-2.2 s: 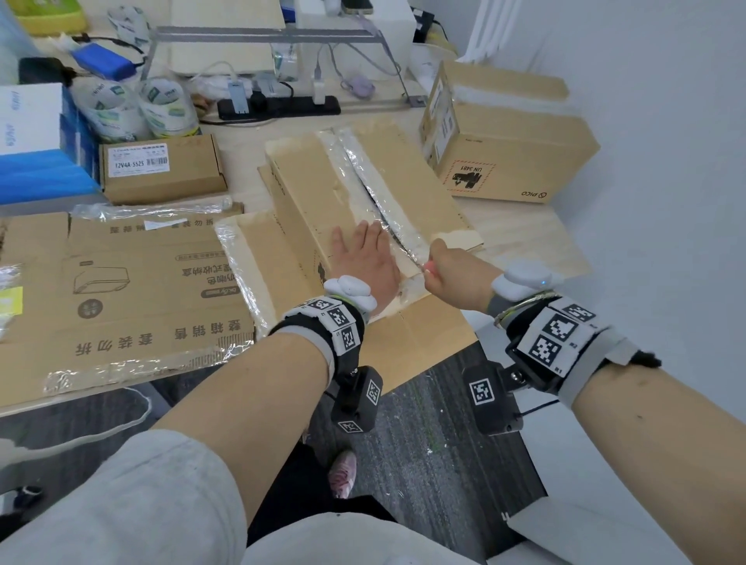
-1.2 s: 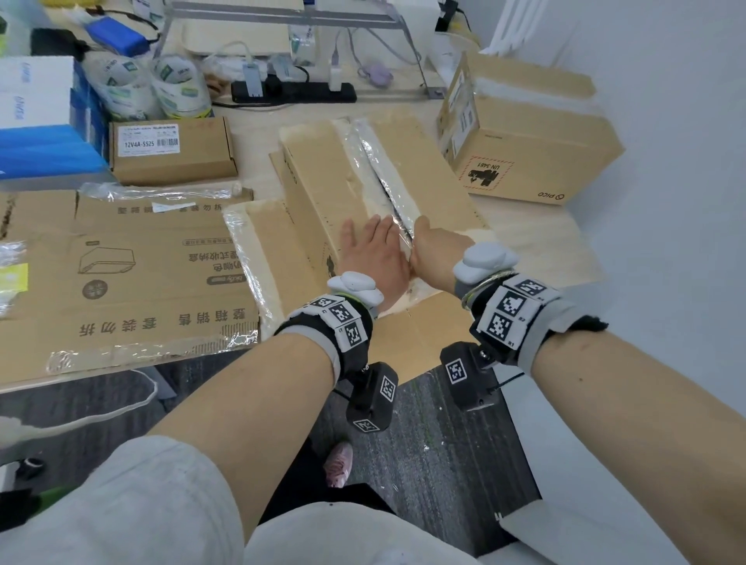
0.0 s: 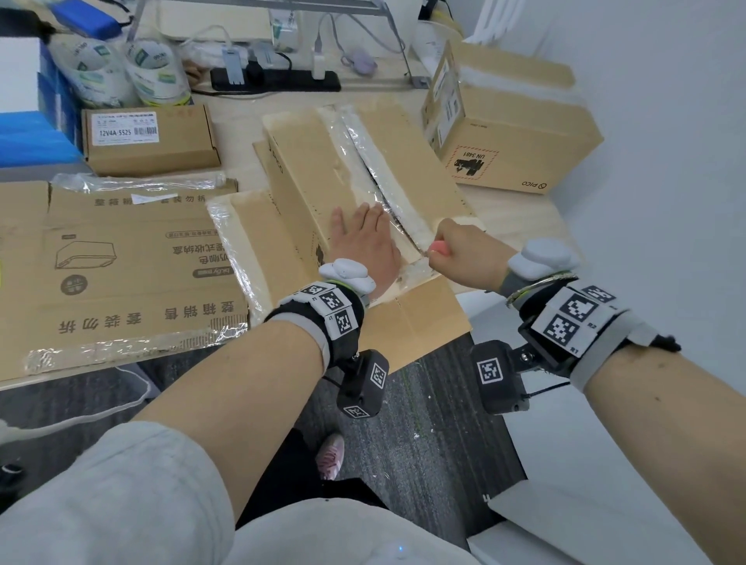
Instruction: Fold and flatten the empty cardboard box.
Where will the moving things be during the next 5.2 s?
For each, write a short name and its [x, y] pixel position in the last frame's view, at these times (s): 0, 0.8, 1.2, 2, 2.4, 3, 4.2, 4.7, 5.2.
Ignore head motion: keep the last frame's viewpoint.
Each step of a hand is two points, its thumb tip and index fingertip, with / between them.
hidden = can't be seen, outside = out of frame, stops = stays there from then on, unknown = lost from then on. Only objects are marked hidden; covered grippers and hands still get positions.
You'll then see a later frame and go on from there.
brown cardboard box with torn tape and open flaps: [361, 198] [350, 198] [346, 197] [346, 201] [344, 201] [345, 198] stops
small pink box cutter: [438, 247] [359, 115] [343, 108] [341, 123] [338, 129] [347, 132] [353, 150] [350, 152] [358, 159]
left hand: [389, 239]/[384, 211] [321, 154]/[324, 128] [331, 141]/[332, 114] [328, 140]/[332, 119] [328, 135]/[331, 119] [336, 148]/[334, 127] [336, 153]/[331, 130] [348, 173]/[343, 148] [347, 169]/[341, 146]
right hand: [434, 248]/[444, 251] [353, 111]/[361, 108] [335, 104]/[346, 104] [338, 117]/[349, 110] [343, 130]/[350, 122] [345, 130]/[359, 124] [356, 149]/[364, 144] [358, 151]/[362, 145] [363, 156]/[370, 153]

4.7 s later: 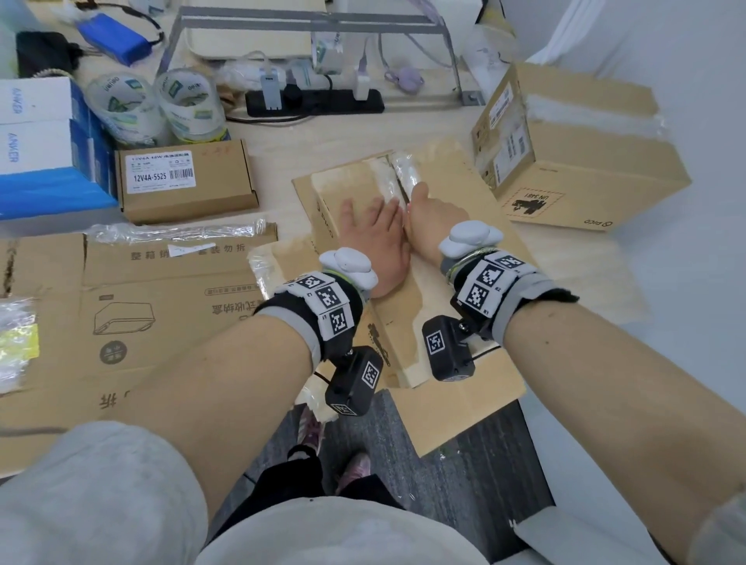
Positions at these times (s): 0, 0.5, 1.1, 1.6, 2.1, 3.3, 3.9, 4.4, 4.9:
brown cardboard box with torn tape and open flaps: [406, 268] [406, 266] [408, 267] [409, 268] [412, 265] [419, 260] [418, 268] [423, 273] [424, 276]
small pink box cutter: [407, 209] [416, 219] [425, 222] [425, 233] [429, 242] [444, 269] [457, 277] [464, 291] [464, 296]
left hand: [406, 237]/[399, 205] [405, 235]/[397, 203] [411, 249]/[400, 215] [411, 252]/[398, 215] [411, 252]/[397, 215] [426, 278]/[416, 241] [443, 307]/[428, 265] [443, 307]/[427, 265] [449, 316]/[438, 274]
right hand: [417, 209]/[420, 200] [423, 217]/[428, 211] [420, 223]/[434, 217] [430, 234]/[439, 222] [438, 246]/[443, 234] [452, 270]/[458, 262] [452, 277]/[467, 271] [468, 296]/[476, 286] [470, 302]/[476, 288]

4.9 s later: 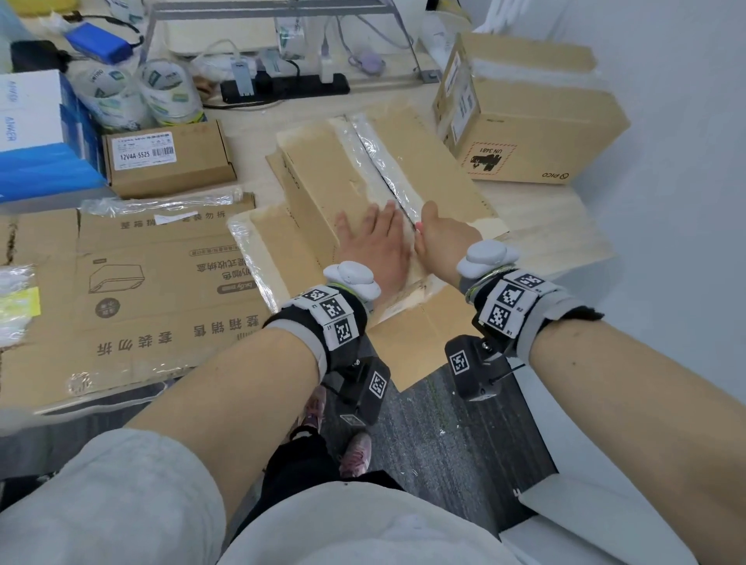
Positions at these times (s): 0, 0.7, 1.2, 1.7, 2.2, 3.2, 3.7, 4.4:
small pink box cutter: [418, 227] [429, 242] [439, 250] [452, 260] [473, 270] [466, 269] [461, 275] [457, 276]
left hand: [404, 242]/[394, 209] [408, 252]/[401, 221] [420, 254]/[421, 221] [426, 260]/[426, 227] [424, 257]/[421, 231] [440, 253]/[438, 249] [442, 246]/[445, 250] [438, 244]/[445, 256]
right hand: [424, 230]/[430, 219] [440, 246]/[442, 236] [444, 253]/[449, 244] [455, 261]/[462, 254] [467, 271]/[477, 270] [471, 270]/[470, 264] [468, 273]/[464, 272] [469, 277]/[456, 275]

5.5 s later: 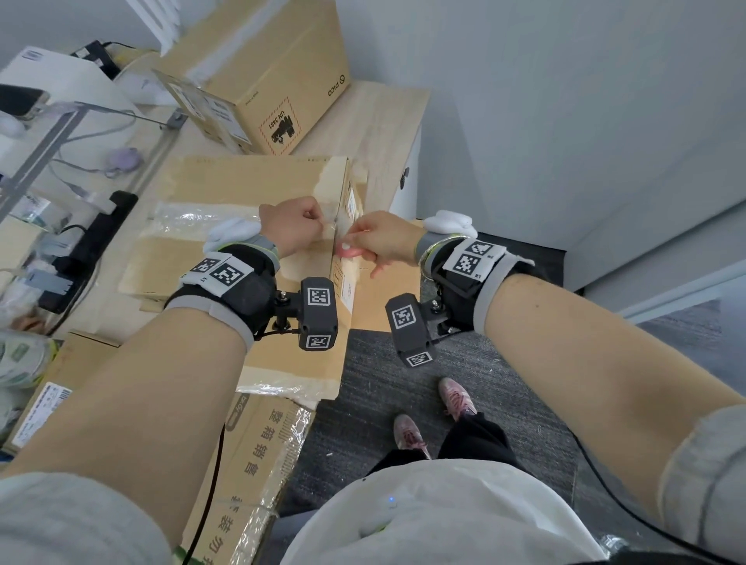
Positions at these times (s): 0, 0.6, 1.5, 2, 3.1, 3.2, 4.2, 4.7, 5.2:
brown cardboard box with torn tape and open flaps: [251, 239] [252, 233] [255, 230] [256, 230] [254, 245] [253, 250] [341, 191] [361, 190] [359, 215]
small pink box cutter: [350, 250] [363, 213] [356, 206] [354, 209] [254, 235] [246, 255] [422, 149] [448, 147] [428, 144]
left hand: [313, 222]/[324, 222] [320, 229]/[330, 182] [340, 225]/[339, 206] [346, 227]/[337, 211] [185, 256]/[158, 233] [173, 262]/[146, 250] [257, 187]/[234, 175] [299, 195]/[256, 201] [313, 259]/[270, 256]
right hand: [344, 243]/[346, 252] [370, 206]/[367, 209] [362, 197]/[358, 204] [358, 199]/[360, 216] [256, 284]/[258, 259] [262, 323]/[254, 275] [370, 204]/[411, 151] [399, 200]/[434, 150] [391, 215]/[412, 147]

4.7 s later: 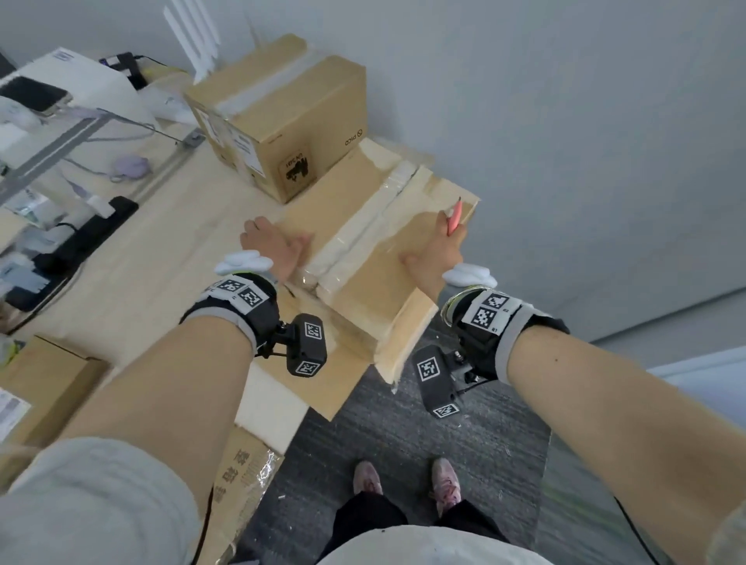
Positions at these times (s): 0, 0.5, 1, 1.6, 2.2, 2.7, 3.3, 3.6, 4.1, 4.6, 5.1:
brown cardboard box with torn tape and open flaps: [367, 239] [364, 266] [301, 300] [304, 300] [294, 280] [294, 268] stops
small pink box cutter: [455, 217] [438, 212] [343, 206] [362, 222] [368, 246] [384, 278] [387, 283] [387, 282] [385, 292] [385, 296] [382, 313]
left hand: [307, 233]/[264, 232] [314, 302]/[272, 292] [324, 356]/[264, 343] [351, 367]/[257, 344] [351, 304]/[288, 307] [344, 290]/[345, 277] [356, 285]/[351, 278] [359, 275]/[355, 272] [364, 274]/[361, 278] [363, 275]/[360, 279] [364, 272]/[365, 274]
right hand: [402, 256]/[441, 216] [393, 269]/[422, 211] [330, 272]/[331, 208] [348, 279]/[355, 231] [376, 250]/[361, 230] [381, 276]/[379, 270] [388, 278]/[387, 278] [387, 278]/[385, 278] [394, 283]/[394, 289] [391, 287]/[392, 295] [385, 305]/[384, 314]

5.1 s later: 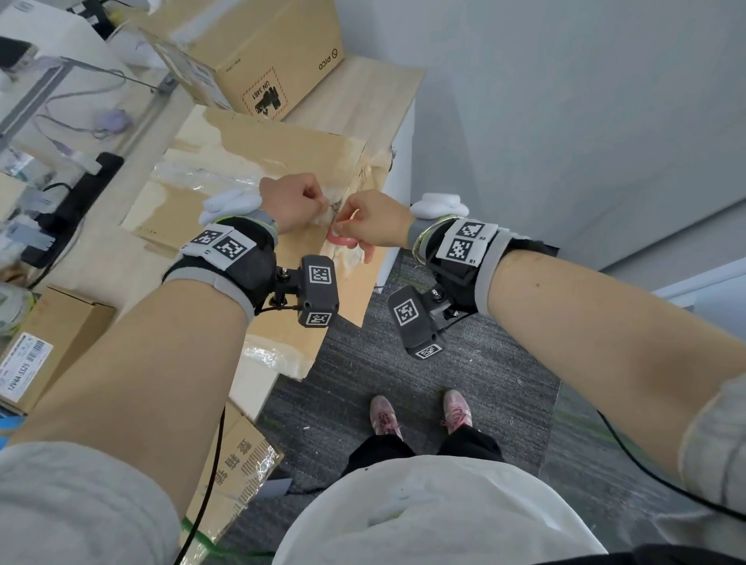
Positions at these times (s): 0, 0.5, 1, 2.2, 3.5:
small pink box cutter: [343, 238] [364, 199] [363, 198] [359, 202] [347, 212]
left hand: [322, 197]/[323, 200] [319, 201]/[329, 172] [329, 215]/[343, 160] [327, 209]/[338, 180] [327, 203]/[339, 189]
right hand: [344, 228]/[347, 238] [374, 188]/[372, 195] [375, 186]/[370, 192] [366, 188]/[363, 200] [352, 199]/[349, 213]

